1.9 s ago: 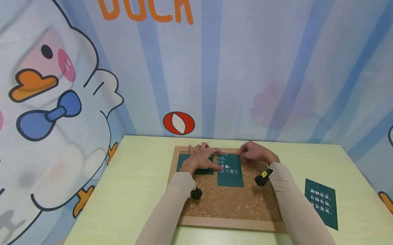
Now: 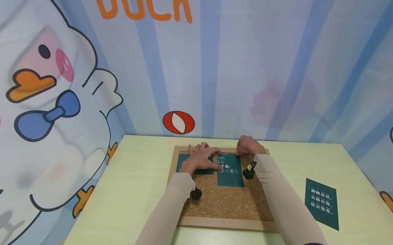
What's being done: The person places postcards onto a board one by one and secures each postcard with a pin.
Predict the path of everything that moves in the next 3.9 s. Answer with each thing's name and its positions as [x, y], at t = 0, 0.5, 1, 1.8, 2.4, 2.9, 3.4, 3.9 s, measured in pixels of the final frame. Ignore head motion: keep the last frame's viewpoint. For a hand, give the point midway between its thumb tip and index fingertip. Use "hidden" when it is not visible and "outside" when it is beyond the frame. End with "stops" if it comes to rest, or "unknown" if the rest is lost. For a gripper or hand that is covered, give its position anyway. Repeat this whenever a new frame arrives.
right hand: [233, 151] [233, 151] [235, 152] [240, 152] [267, 155] [294, 171] [313, 187] [316, 190]

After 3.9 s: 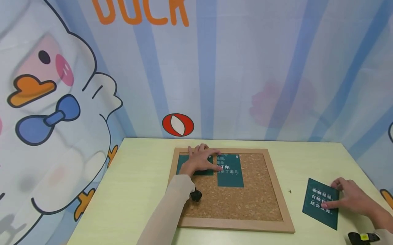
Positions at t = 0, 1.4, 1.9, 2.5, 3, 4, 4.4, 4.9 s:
dark green postcard with three lines of white text: [322, 202] [318, 186] [295, 178] [268, 180] [262, 186] [261, 191] stops
right hand: [316, 189] [308, 173] [286, 164] [259, 167] [253, 173] [250, 180] stops

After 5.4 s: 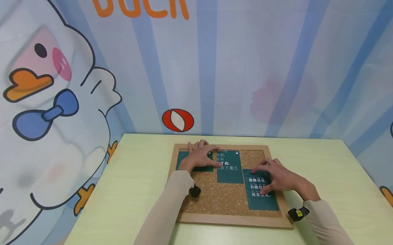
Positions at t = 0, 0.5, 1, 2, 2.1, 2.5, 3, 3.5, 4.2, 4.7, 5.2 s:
small silver thumbtack: hidden hidden hidden hidden hidden hidden hidden [290, 189] [273, 173] [267, 171] [266, 171]
left hand: [219, 154] [219, 153] [238, 172] [249, 206] stops
right hand: [249, 178] [249, 178] [250, 177] [250, 178] [250, 178] [257, 170] [274, 175] [281, 184] [267, 168] [261, 167] [260, 167]

